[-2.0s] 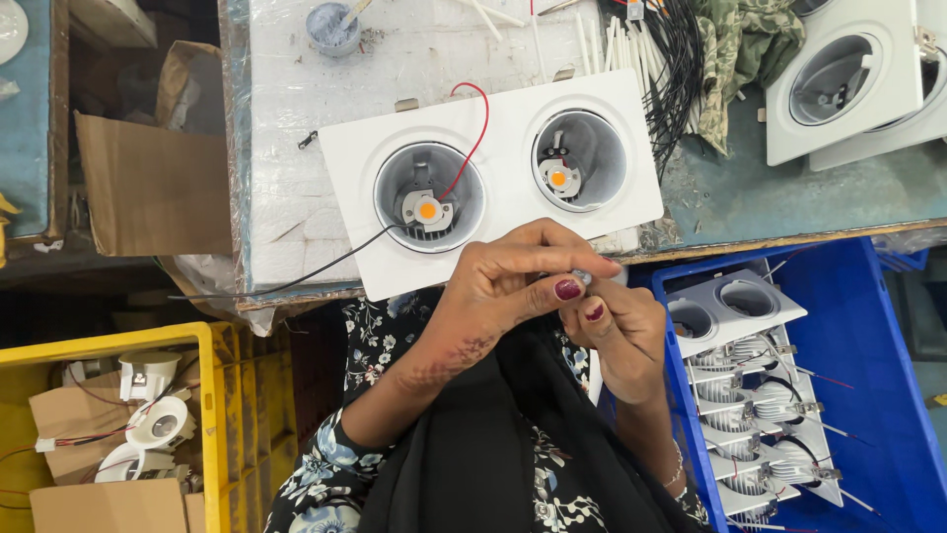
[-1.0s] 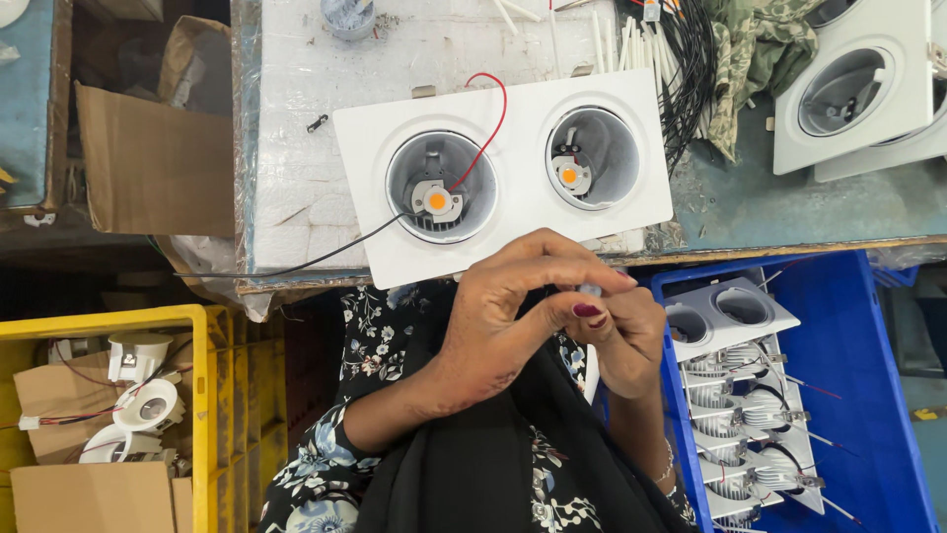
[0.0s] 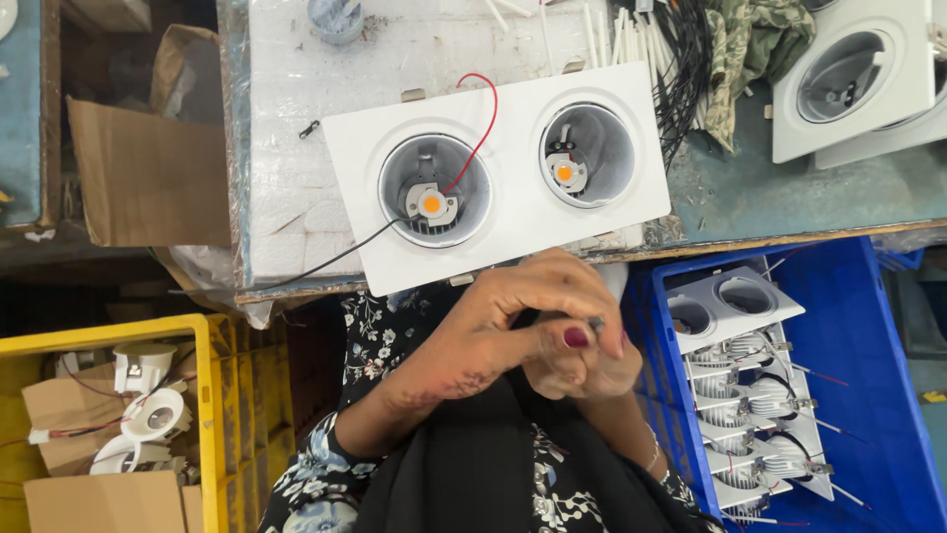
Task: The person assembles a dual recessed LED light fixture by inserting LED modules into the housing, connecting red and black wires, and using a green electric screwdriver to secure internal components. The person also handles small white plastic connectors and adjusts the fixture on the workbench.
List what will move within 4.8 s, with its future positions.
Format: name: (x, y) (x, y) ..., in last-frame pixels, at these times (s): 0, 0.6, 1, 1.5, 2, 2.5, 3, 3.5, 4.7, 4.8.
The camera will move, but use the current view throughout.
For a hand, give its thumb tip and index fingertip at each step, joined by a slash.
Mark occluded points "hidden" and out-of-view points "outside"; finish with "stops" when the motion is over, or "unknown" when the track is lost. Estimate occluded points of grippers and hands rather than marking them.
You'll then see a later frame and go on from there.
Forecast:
small translucent plastic connector: (595, 324) (565, 256) (552, 248) (507, 257) (532, 255) (575, 267) (568, 278) (571, 279) (565, 278) (574, 285)
thin dark metal rod tool: hidden hidden hidden (507, 260) (759, 172) (723, 151) stops
left hand: (586, 332)/(602, 338) (563, 272)/(560, 254) (549, 259)/(547, 247) (484, 235)/(491, 230) (522, 259)/(531, 239) (564, 274)/(575, 254) (552, 284)/(572, 261) (555, 282)/(570, 262) (549, 278)/(561, 262) (553, 278)/(560, 259)
right hand: (589, 334)/(553, 313) (575, 279)/(552, 302) (555, 270)/(545, 293) (531, 274)/(532, 280) (757, 171)/(770, 166) (631, 258)/(630, 239) (577, 286)/(590, 269) (576, 281)/(591, 271) (574, 295)/(582, 260) (573, 297)/(582, 264)

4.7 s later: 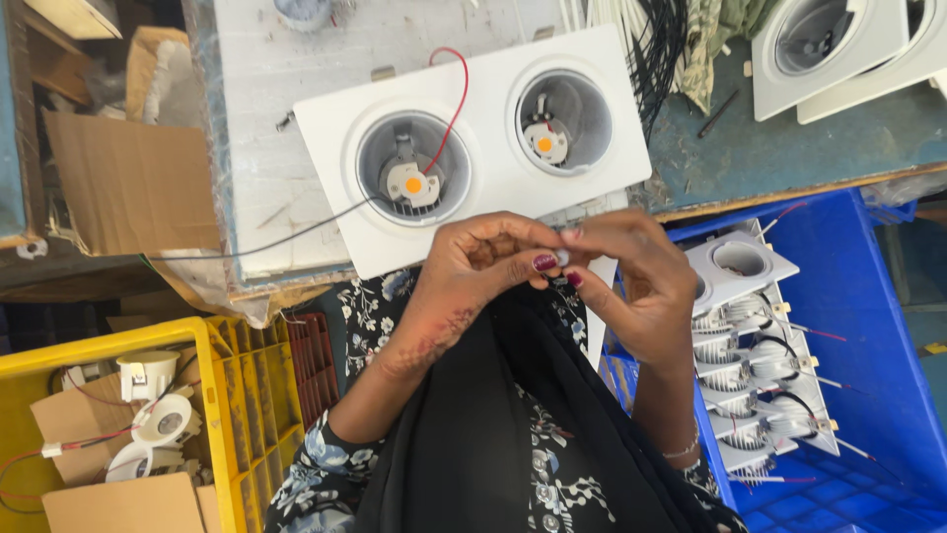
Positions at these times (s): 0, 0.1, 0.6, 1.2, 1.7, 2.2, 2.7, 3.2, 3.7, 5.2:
white dual recessed light fixture: (475, 148) (475, 148) (475, 148) (482, 154) (469, 168) (480, 182) (494, 177) (487, 176) (472, 180) (484, 180)
small translucent plastic connector: (561, 256) (571, 262) (694, 108) (656, 189) hidden hidden hidden hidden hidden hidden
left hand: (544, 258)/(556, 240) (549, 257)/(554, 237) (479, 289)/(497, 302) (361, 159)/(332, 116) (360, 151)/(345, 99) (344, 164)/(327, 111) (347, 162)/(331, 113) (353, 161)/(335, 113) (348, 164)/(333, 119) (345, 161)/(326, 119)
right hand: (571, 273)/(576, 236) (570, 275)/(577, 241) (692, 114)/(698, 102) (660, 200)/(664, 186) (639, 134)/(658, 118) (450, 119)/(431, 110) (469, 107)/(463, 100) (456, 112)/(442, 101) (444, 115)/(443, 118) (481, 110)/(485, 85)

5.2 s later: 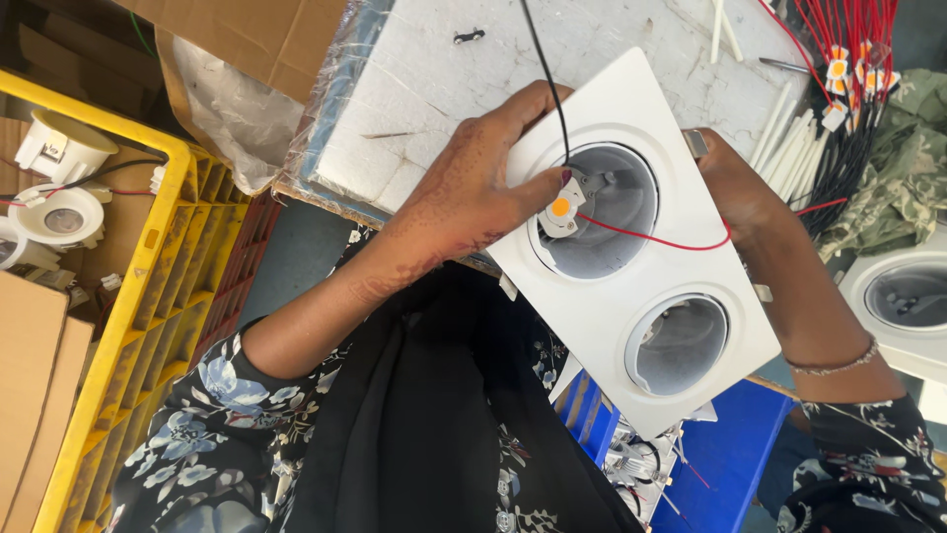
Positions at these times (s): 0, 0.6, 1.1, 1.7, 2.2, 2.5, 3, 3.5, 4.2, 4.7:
white dual recessed light fixture: (630, 255) (635, 259) (640, 255) (648, 266) (651, 270) (643, 266) (642, 254) stops
red LED lead wire: (673, 244) (673, 244) (673, 244) (673, 244) (673, 244) (673, 244) (673, 244) (673, 244) (605, 206) (612, 208)
right hand: (654, 166)/(664, 136) (643, 168)/(641, 147) (643, 156)/(640, 150) (646, 158)/(641, 141) (646, 153)/(639, 147) (642, 153)/(636, 146) (677, 201)/(668, 179) (667, 209)/(648, 185) (629, 218)/(626, 172) (647, 223)/(611, 189)

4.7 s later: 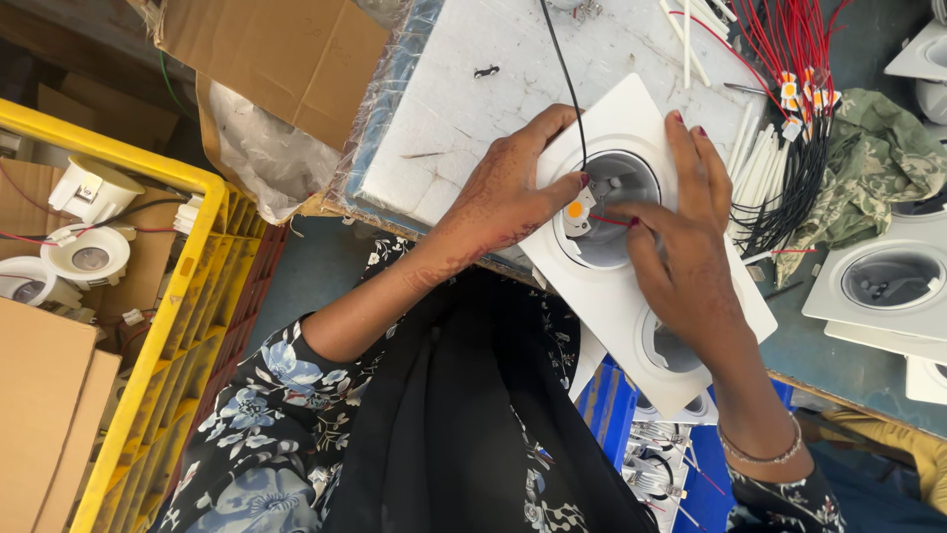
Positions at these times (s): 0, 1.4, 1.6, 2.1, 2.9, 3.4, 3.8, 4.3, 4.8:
white dual recessed light fixture: (645, 255) (660, 244) (658, 241) (660, 249) (659, 242) (670, 240) (664, 229) (679, 239) (675, 246)
red LED lead wire: (610, 221) (698, 201) (698, 201) (701, 189) (633, 229) (612, 199) (609, 185) (591, 69) (570, 50)
left hand: (582, 183)/(586, 131) (572, 226)/(549, 123) (565, 215)/(566, 161) (564, 221)/(570, 183) (565, 212)/(567, 182) (561, 190)/(573, 157) (574, 134)/(587, 130) (578, 18)/(574, 17) outside
right hand: (642, 229)/(610, 203) (787, 267)/(823, 248) (737, 222)/(782, 193) (738, 162)/(732, 155) (623, 232)/(632, 227) (606, 215)/(619, 217) (598, 201)/(610, 200) (644, 214)/(645, 187) (628, 225)/(625, 216)

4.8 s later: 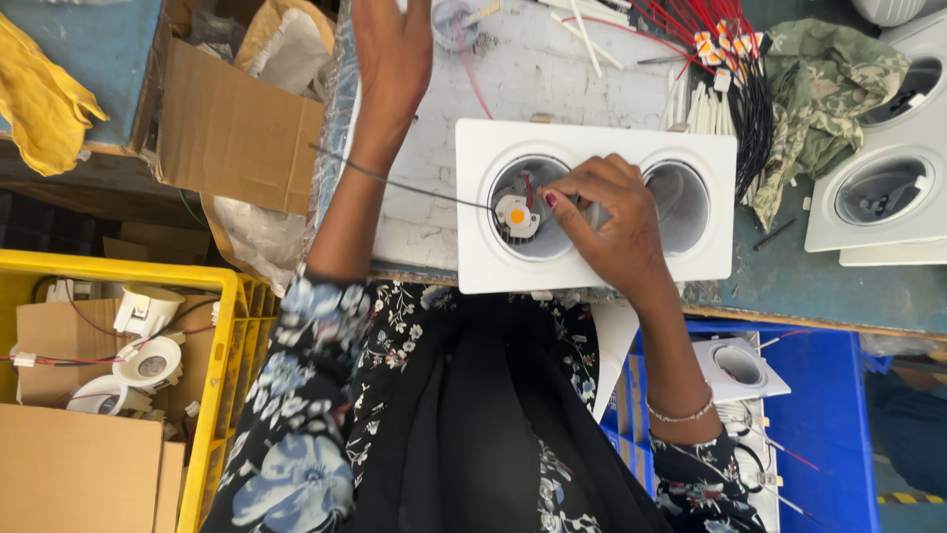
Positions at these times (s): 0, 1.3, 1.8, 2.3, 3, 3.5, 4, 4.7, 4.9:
black LED lead wire: (400, 185) (532, 279) (531, 265) (533, 262) (533, 261) (540, 273) (550, 280) (560, 260) (560, 261)
left hand: outside (492, 191)/(506, 191) (492, 187)/(504, 186) (495, 190)/(505, 194) (496, 192)/(506, 195) (502, 195)/(512, 195) (501, 199)/(513, 191) (509, 166)/(510, 146) (527, 152)/(516, 128)
right hand: (549, 202)/(547, 195) (550, 228)/(563, 241) (544, 219)/(562, 228) (543, 215)/(569, 226) (530, 188)/(548, 201) (520, 217)/(551, 229) (529, 218)/(546, 230) (526, 197)/(558, 210) (522, 198)/(552, 212)

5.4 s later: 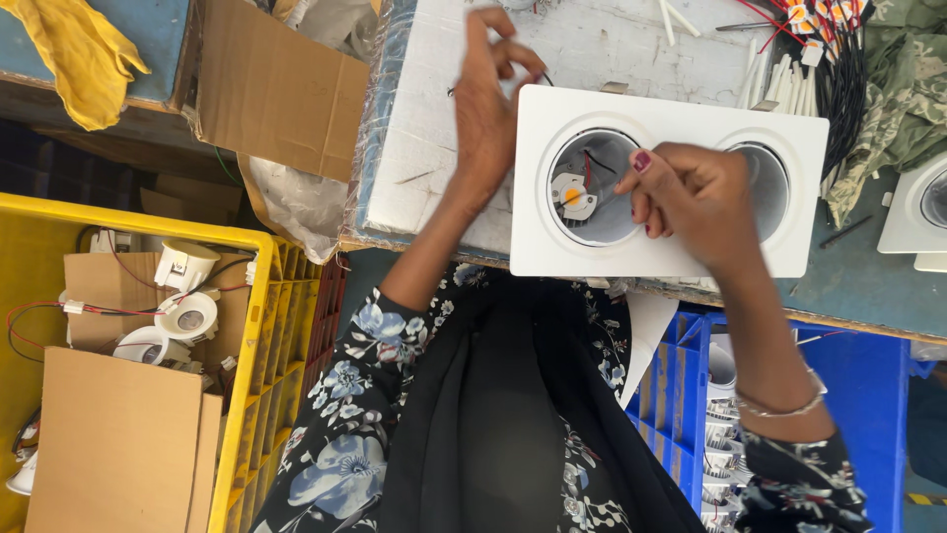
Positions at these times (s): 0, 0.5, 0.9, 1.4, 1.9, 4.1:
white dual recessed light fixture: (669, 182) (657, 195) (641, 196) (623, 210) (603, 198) (637, 201)
red LED lead wire: hidden hidden (692, 100) (692, 100) hidden (585, 58)
black LED lead wire: (546, 78) (519, 81) (519, 81) (519, 81) (519, 81) (582, 67)
left hand: (537, 71)/(512, 30) outside (471, 143)/(451, 62) (502, 157)/(517, 106) (535, 104)/(550, 101) outside
right hand: (642, 156)/(625, 191) (636, 168)/(615, 194) (808, 188)/(847, 159) (785, 224)/(798, 200) (770, 141)/(771, 141) outside

